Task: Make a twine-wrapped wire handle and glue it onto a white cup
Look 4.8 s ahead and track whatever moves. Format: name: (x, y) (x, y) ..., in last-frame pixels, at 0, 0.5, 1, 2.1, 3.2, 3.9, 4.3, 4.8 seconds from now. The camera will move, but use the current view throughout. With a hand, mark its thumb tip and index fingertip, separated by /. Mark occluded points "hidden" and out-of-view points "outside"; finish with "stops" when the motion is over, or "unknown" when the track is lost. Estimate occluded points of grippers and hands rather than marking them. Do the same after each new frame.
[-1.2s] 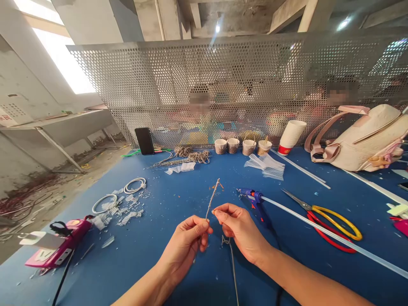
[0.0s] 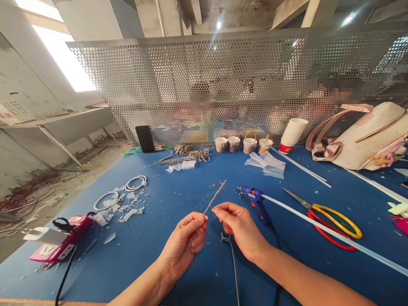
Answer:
right hand: (215, 210)/(214, 215) (212, 214)/(210, 219) (212, 217)/(210, 223) (211, 220)/(206, 227) (212, 225)/(207, 231) stops

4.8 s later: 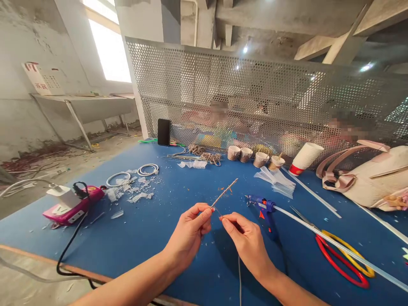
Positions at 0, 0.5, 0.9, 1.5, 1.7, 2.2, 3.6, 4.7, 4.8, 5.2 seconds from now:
twine-wrapped wire: (219, 198) (217, 201) (210, 198) (209, 204) (211, 201) (193, 170) (210, 201) (226, 208) (227, 207) (231, 204)
left hand: (214, 209)/(212, 213) (215, 211)/(214, 214) (212, 211)/(209, 212) (203, 220)/(199, 226) (207, 217)/(201, 222) (195, 179)/(189, 184) (204, 209)/(200, 214) (218, 217)/(214, 222) (222, 215)/(216, 219) (226, 217)/(219, 219)
right hand: (224, 220)/(219, 228) (220, 234)/(216, 240) (221, 234)/(216, 240) (208, 221)/(204, 219) (206, 216)/(205, 221) (211, 178)/(218, 190) (224, 183)/(218, 187) (221, 213)/(218, 215) (219, 215)/(217, 213) (224, 210)/(222, 214)

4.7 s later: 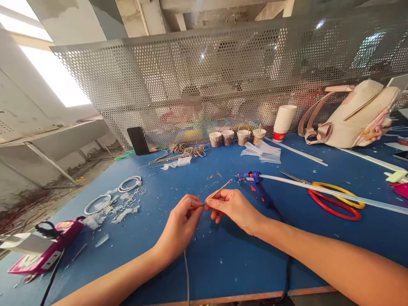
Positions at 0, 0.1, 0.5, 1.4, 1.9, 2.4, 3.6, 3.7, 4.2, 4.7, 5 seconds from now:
twine-wrapped wire: (212, 196) (212, 195) (217, 190) (200, 189) (214, 191) (204, 185) (221, 192) (221, 193) (209, 191) (216, 196) (212, 195)
left hand: (205, 207)/(203, 214) (209, 204)/(205, 210) (215, 205)/(210, 209) (207, 205)/(203, 211) (211, 205)/(210, 217) (201, 198)/(204, 204) (212, 211)/(213, 225) (212, 211)/(212, 225) (207, 202)/(208, 215) (205, 202)/(214, 217) (207, 201)/(212, 214)
right hand: (205, 203)/(206, 205) (205, 205)/(205, 204) (210, 199)/(210, 203) (210, 211)/(212, 213) (206, 203)/(208, 208) (211, 198)/(215, 205) (208, 200)/(211, 209) (209, 202)/(212, 212) (208, 209)/(209, 209) (213, 204)/(217, 212) (212, 201)/(212, 208)

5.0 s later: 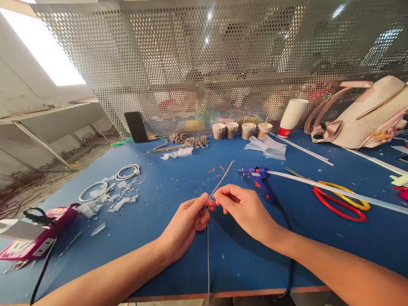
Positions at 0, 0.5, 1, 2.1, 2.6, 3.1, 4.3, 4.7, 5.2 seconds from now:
twine-wrapped wire: (215, 189) (209, 186) (211, 186) (156, 153) (88, 188) (126, 182) (213, 169) (220, 173) (225, 176)
blue hot glue gun: (259, 173) (259, 173) (259, 173) (259, 173) (259, 173) (259, 173) (258, 181) (254, 189) (255, 189)
left hand: (210, 194)/(215, 208) (205, 190)/(213, 200) (206, 193)/(214, 198) (164, 165)/(163, 166) (88, 214)/(86, 219) (120, 218)/(123, 227) (211, 184)/(214, 189) (219, 188)/(222, 197) (219, 190)/(221, 199)
right hand: (216, 195)/(215, 202) (219, 189)/(219, 199) (224, 188)/(228, 196) (214, 269)/(234, 277) (218, 238)/(217, 208) (149, 157)/(143, 184) (253, 188)/(250, 200) (251, 196)/(248, 204) (251, 195)/(249, 206)

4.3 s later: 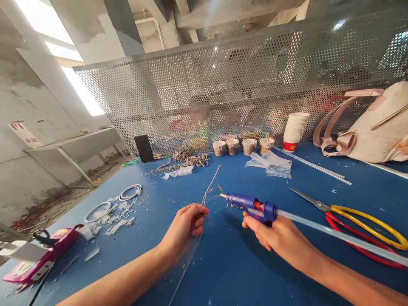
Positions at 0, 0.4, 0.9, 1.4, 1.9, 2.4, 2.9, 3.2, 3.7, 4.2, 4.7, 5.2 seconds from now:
twine-wrapped wire: (207, 192) (213, 196) (218, 201) stops
blue hot glue gun: (254, 207) (248, 216) (249, 217) (248, 223) (249, 223) (248, 226) (248, 227) (248, 228) (251, 224) (251, 225) (247, 231) (246, 235)
left hand: (204, 208)/(207, 214) (211, 214)/(214, 224) (210, 217)/(212, 226) (208, 215)/(211, 225) (208, 215)/(212, 224) (209, 216)/(212, 226) stops
right hand: (247, 215)/(246, 229) (243, 225)/(243, 235) (243, 225)/(243, 237) (242, 231)/(246, 243) (241, 230)/(245, 242) (241, 233)/(247, 247) (241, 232)/(248, 247) (241, 233)/(248, 247) (244, 230)/(250, 245) (243, 232)/(250, 247) (240, 235)/(248, 250) (239, 239)/(245, 253)

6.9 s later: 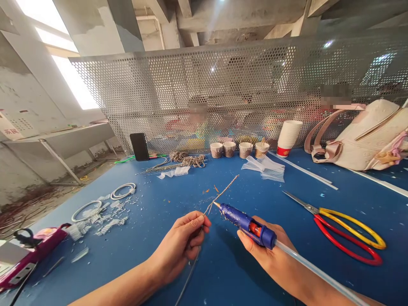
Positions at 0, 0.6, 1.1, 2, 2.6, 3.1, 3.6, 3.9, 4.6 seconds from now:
twine-wrapped wire: (215, 200) (206, 193) (214, 206) (218, 206) (214, 204) (218, 208) (217, 206) (218, 207) (218, 211)
blue hot glue gun: (250, 225) (247, 208) (242, 211) stops
left hand: (208, 218)/(209, 227) (198, 212)/(200, 222) (203, 225)/(205, 237) (207, 230)/(213, 237) (208, 231)/(214, 239) (206, 230)/(208, 235) (204, 227)/(208, 237) (203, 227)/(206, 231) (209, 234)/(201, 238)
right hand: (241, 230)/(247, 243) (240, 214)/(241, 213) (239, 257)/(235, 254) (222, 222)/(226, 227) (220, 225)/(222, 229) (219, 222)/(224, 227) (222, 219)/(226, 226) (220, 222)/(224, 229) (216, 231)/(218, 239)

